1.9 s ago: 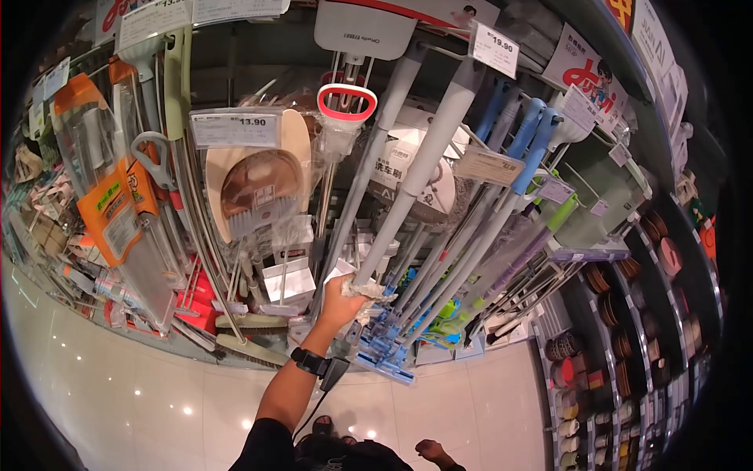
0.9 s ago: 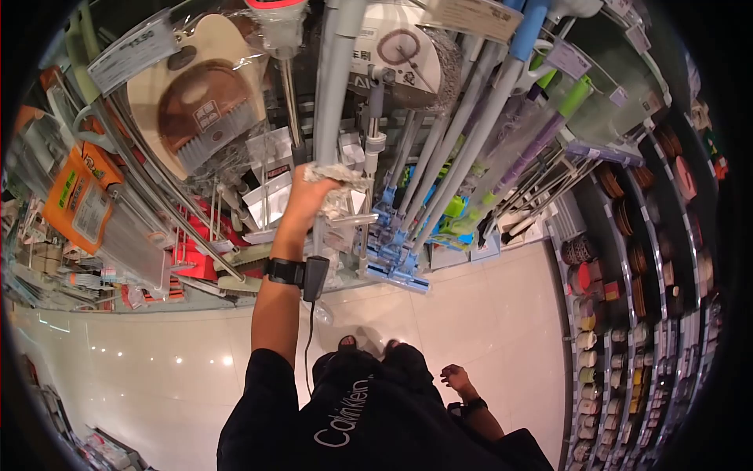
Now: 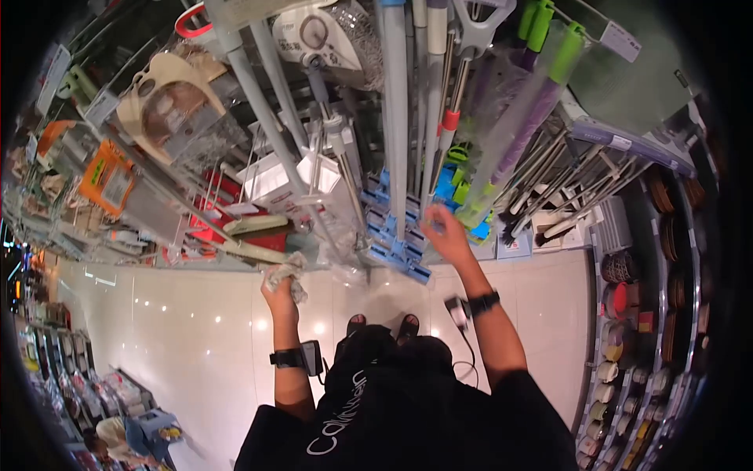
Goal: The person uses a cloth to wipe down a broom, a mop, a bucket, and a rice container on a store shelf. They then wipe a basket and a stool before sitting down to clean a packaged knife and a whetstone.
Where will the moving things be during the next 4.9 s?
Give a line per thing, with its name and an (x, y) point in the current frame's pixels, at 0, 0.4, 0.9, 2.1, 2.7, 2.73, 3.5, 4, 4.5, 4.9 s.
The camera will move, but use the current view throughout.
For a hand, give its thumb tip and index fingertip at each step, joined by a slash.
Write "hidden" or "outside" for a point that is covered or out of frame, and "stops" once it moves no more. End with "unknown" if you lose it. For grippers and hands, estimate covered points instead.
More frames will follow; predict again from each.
crumpled off-white cloth: (288, 276) (281, 326) (319, 296) (217, 327) (417, 338) (407, 340) (189, 318) (352, 329) (396, 347) (235, 324)
blue flat mop with gray pole: (398, 130) (398, 119) (424, 216) (427, 396) (377, 351) (372, 351) (408, 402) (426, 380) (372, 376) (410, 402)
left hand: (287, 270)/(281, 259) (284, 331)/(278, 320) (323, 304)/(322, 287) (201, 319)/(211, 302) (416, 331)/(414, 321) (408, 332)/(406, 322) (179, 312)/(186, 303) (354, 331)/(355, 318) (395, 357)/(378, 339) (229, 325)/(220, 307)
right hand: (428, 239)/(433, 228) (385, 172)/(390, 181) (397, 258)/(400, 269) (509, 361)/(516, 353) (448, 356)/(455, 346) (447, 357)/(453, 347) (511, 375)/(511, 366) (496, 373)/(501, 362) (462, 382)/(464, 370) (492, 376)/(499, 366)

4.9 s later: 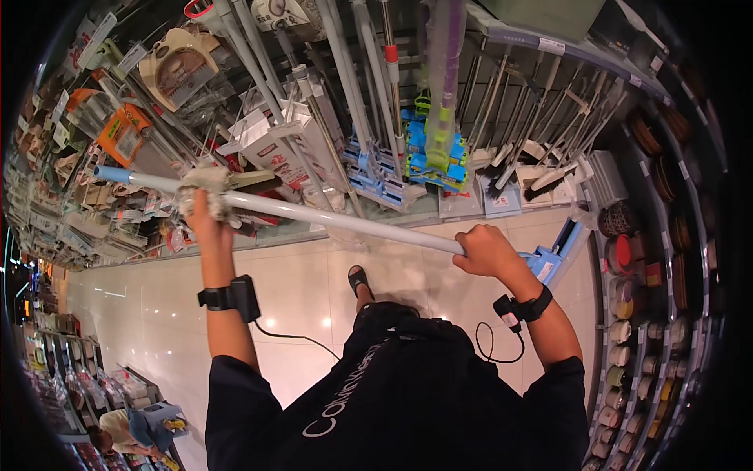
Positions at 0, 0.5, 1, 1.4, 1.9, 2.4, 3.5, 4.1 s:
crumpled off-white cloth: (206, 191) (167, 227) (211, 221) (315, 210) (396, 217) (350, 267) (325, 220) (284, 228)
blue flat mop with gray pole: (335, 220) (330, 237) (358, 244) (284, 194) (470, 153) (438, 243) (485, 222) (412, 254)
left hand: (201, 188)/(197, 177) (161, 223)/(167, 211) (212, 216)/(219, 207) (316, 194)/(317, 191) (403, 215)/(401, 199) (339, 275)/(337, 252) (329, 223)/(324, 206) (272, 218)/(284, 204)
right hand: (458, 258)/(465, 249) (494, 253)/(499, 245) (484, 268)/(491, 260) (411, 256)/(417, 241) (434, 135)/(437, 159) (607, 181)/(597, 208) (677, 251)/(661, 269) (623, 329)/(609, 332)

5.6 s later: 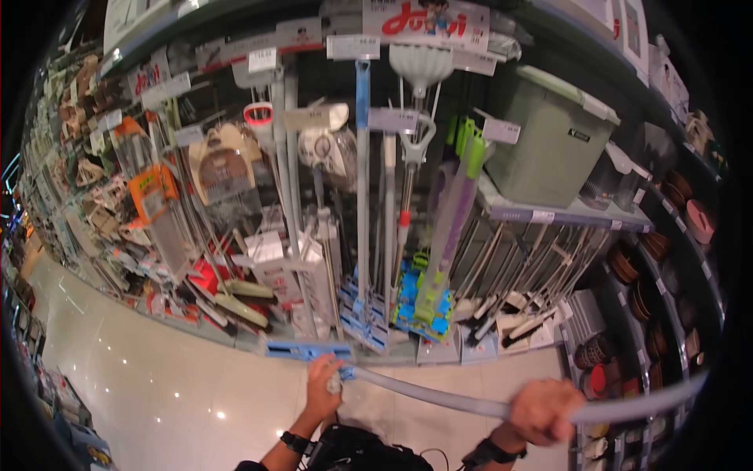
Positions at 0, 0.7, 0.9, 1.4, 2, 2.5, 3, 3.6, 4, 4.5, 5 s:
crumpled off-white cloth: (334, 382) (294, 355) (287, 347) (271, 334) (273, 324) (272, 326) (277, 336) (305, 344) (382, 348) (531, 257) (551, 137)
blue flat mop with gray pole: (471, 405) (355, 239) (367, 217) (362, 201) (360, 199) (360, 196) (356, 203) stops
left hand: (336, 386)/(338, 364) (302, 353)/(301, 348) (294, 346)/(293, 341) (279, 334)/(279, 331) (278, 323)/(278, 319) (276, 322)/(277, 318) (280, 329)/(281, 326) (308, 338)/(310, 335) (386, 336)/(386, 335) (514, 263)/(515, 243) (532, 210)/(534, 190)
right hand: (557, 424)/(555, 424) (346, 266)/(353, 281) (350, 251)/(355, 265) (345, 229)/(351, 240) (344, 224)/(347, 237) (342, 218)/(348, 229) (346, 237)/(358, 236) (414, 314)/(412, 313) (467, 318)/(466, 313) (526, 260)/(539, 243) (547, 152)/(549, 139)

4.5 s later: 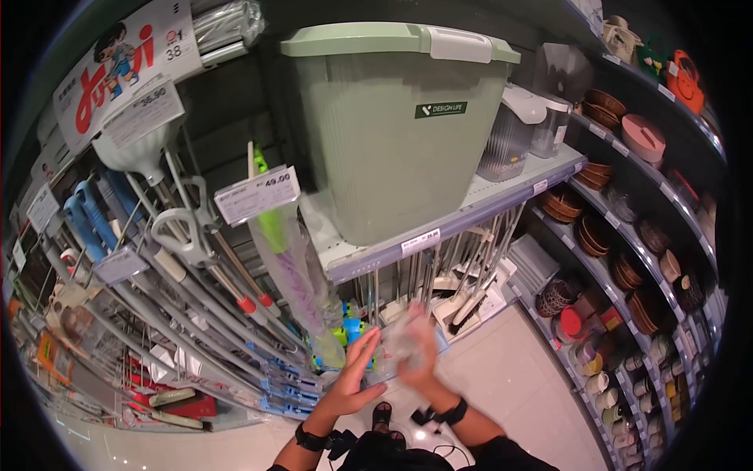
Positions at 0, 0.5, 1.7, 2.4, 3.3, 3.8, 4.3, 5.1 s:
crumpled off-white cloth: (402, 344) (385, 136) (333, 139) (415, 199) (477, 129) (480, 184) (553, 154) (536, 120)
left hand: (367, 379)/(370, 335) (375, 292)/(371, 255) (377, 220)/(331, 190) (387, 207)/(320, 178) (382, 207)/(315, 183) (394, 213)/(359, 198) (520, 159)/(496, 133) (505, 157)/(484, 130)
right hand: (399, 345)/(410, 321) (384, 167)/(379, 144) (348, 168)/(331, 158) (421, 213)/(413, 212) (466, 150)/(466, 133) (484, 200)/(484, 189) (552, 159)/(557, 146) (536, 122)/(532, 113)

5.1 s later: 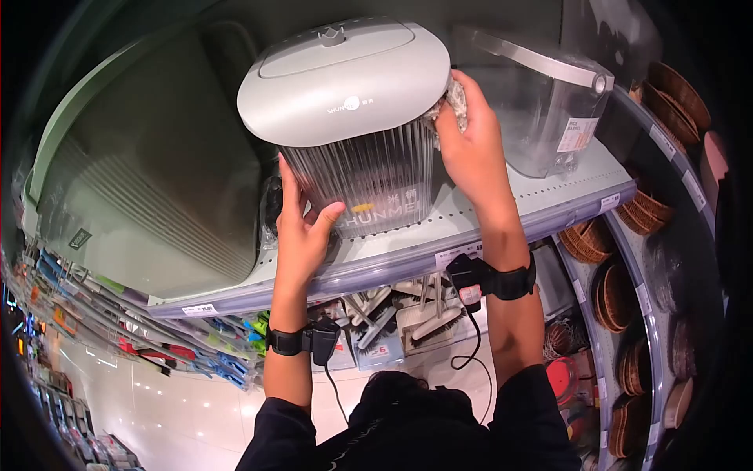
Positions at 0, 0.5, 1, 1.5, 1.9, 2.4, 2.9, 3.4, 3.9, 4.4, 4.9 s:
crumpled off-white cloth: (453, 106) (384, 48) (247, 135) (340, 61) (355, 37) (338, 34) (399, 47) (370, 36) (351, 38) (355, 41) (464, 250)
left hand: (341, 204)/(282, 156) (341, 204)/(279, 157) (339, 208)/(285, 161) (276, 108)/(261, 67) (290, 99)/(288, 73) (289, 99)/(289, 71) (296, 103)/(289, 73) (288, 103)/(290, 77) (289, 109)/(289, 77) (290, 117)/(275, 75) (298, 230)/(284, 205)
right hand: (441, 114)/(447, 86) (411, 62)/(404, 18) (283, 111)/(248, 72) (352, 48)/(361, 33) (360, 22)/(347, 10) (323, 39)/(325, 21) (404, 49)/(381, 26) (354, 53)/(354, 26) (328, 42)/(339, 31) (331, 47)/(333, 29) (461, 244)/(472, 201)

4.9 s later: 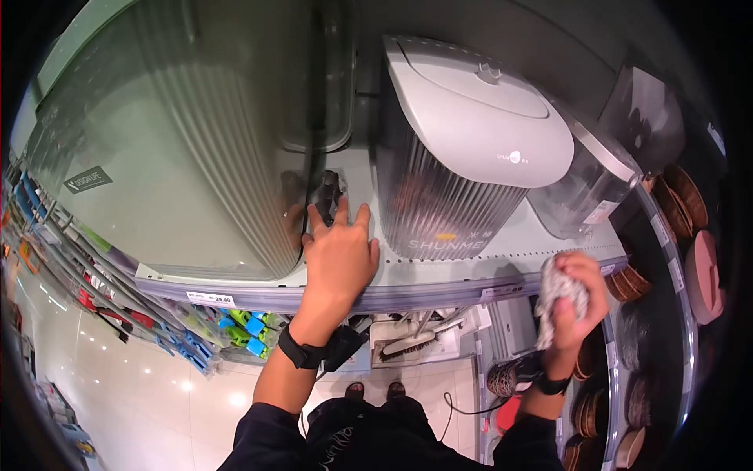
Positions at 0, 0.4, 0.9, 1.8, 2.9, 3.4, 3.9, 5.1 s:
crumpled off-white cloth: (559, 299) (529, 344) (484, 402) (514, 406) (486, 403) (506, 382) (477, 397) (548, 423)
clear bag of black caster wheels: (327, 198) (353, 229) (425, 378) (495, 401) (456, 380) (473, 383) (454, 368) hidden
left hand: (366, 238)/(357, 208) (327, 240)/(326, 233) (354, 420)/(373, 404) (495, 408)/(490, 373) (449, 380)/(457, 356) (465, 388)/(472, 368) (459, 380)/(461, 356) (346, 316)/(338, 300)
right hand: (562, 295)/(569, 264) (531, 341)/(532, 324) (501, 392)/(488, 363) (501, 406)/(518, 372) (470, 420)/(485, 382) (496, 390)/(511, 370) (482, 393)/(493, 370) (541, 425)/(557, 411)

